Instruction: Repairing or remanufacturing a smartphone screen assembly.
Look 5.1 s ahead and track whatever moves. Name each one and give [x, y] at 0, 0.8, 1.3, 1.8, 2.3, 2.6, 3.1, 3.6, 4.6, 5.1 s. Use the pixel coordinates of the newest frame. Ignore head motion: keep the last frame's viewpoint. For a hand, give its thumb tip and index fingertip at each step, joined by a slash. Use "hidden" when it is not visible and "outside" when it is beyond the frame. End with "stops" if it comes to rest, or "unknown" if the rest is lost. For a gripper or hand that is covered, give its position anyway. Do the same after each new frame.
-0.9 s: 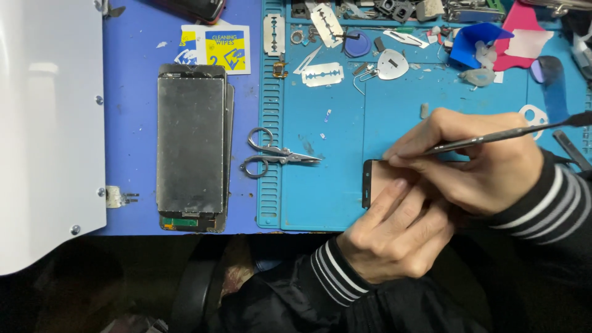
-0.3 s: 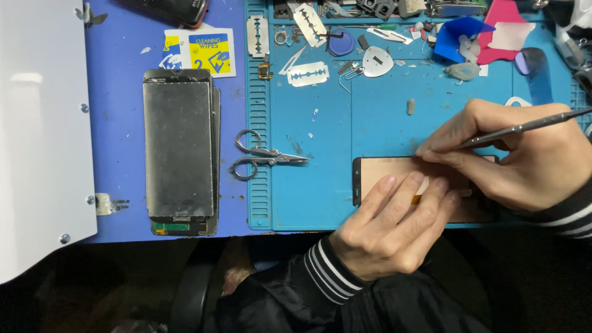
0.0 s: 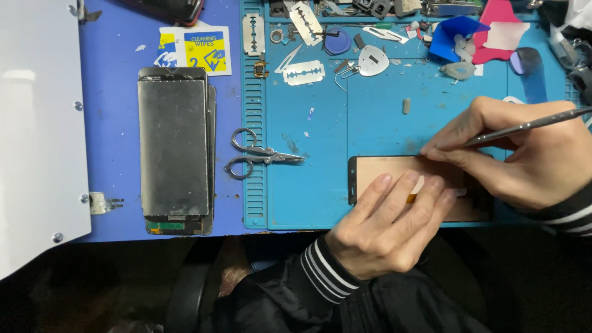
metal spudger pry tool: [527, 126] [578, 128] outside outside [591, 150] [511, 138] [539, 130] [517, 139] [459, 129] [444, 137]
left hand: [438, 213]/[451, 190] [439, 210]/[453, 193] [438, 207]/[453, 193] [433, 209]/[452, 194] [437, 213]/[454, 197] [431, 218]/[439, 200] [428, 214]/[439, 196] [419, 217]/[435, 195] [407, 215]/[420, 205] [402, 214]/[414, 207]
right hand: [426, 152]/[428, 151] [471, 151]/[473, 153] [488, 156]/[493, 154] [492, 152]/[496, 154] [478, 156]/[479, 158] [402, 157]/[402, 157] [438, 139]/[459, 137] [426, 153]/[437, 150] [376, 154]/[379, 151] [366, 157]/[368, 153]

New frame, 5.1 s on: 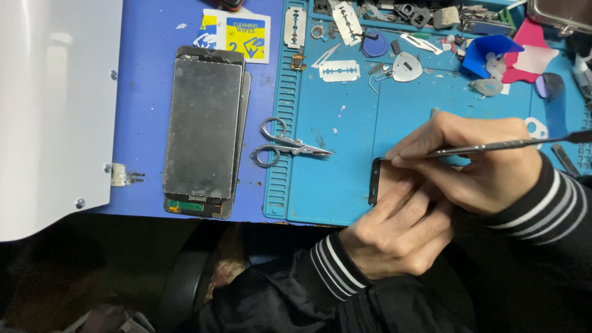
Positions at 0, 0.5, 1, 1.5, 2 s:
metal spudger pry tool: [495, 146] [491, 142] [490, 142] [488, 142] [532, 130]
left hand: [441, 218]/[448, 214] [441, 220]/[450, 212] [442, 219]/[449, 214] [441, 219]/[450, 214] [452, 224]/[462, 203]
right hand: [407, 159]/[409, 155] [407, 158]/[412, 156] [406, 158]/[407, 157] [406, 158]/[406, 157] [443, 135]/[441, 138]

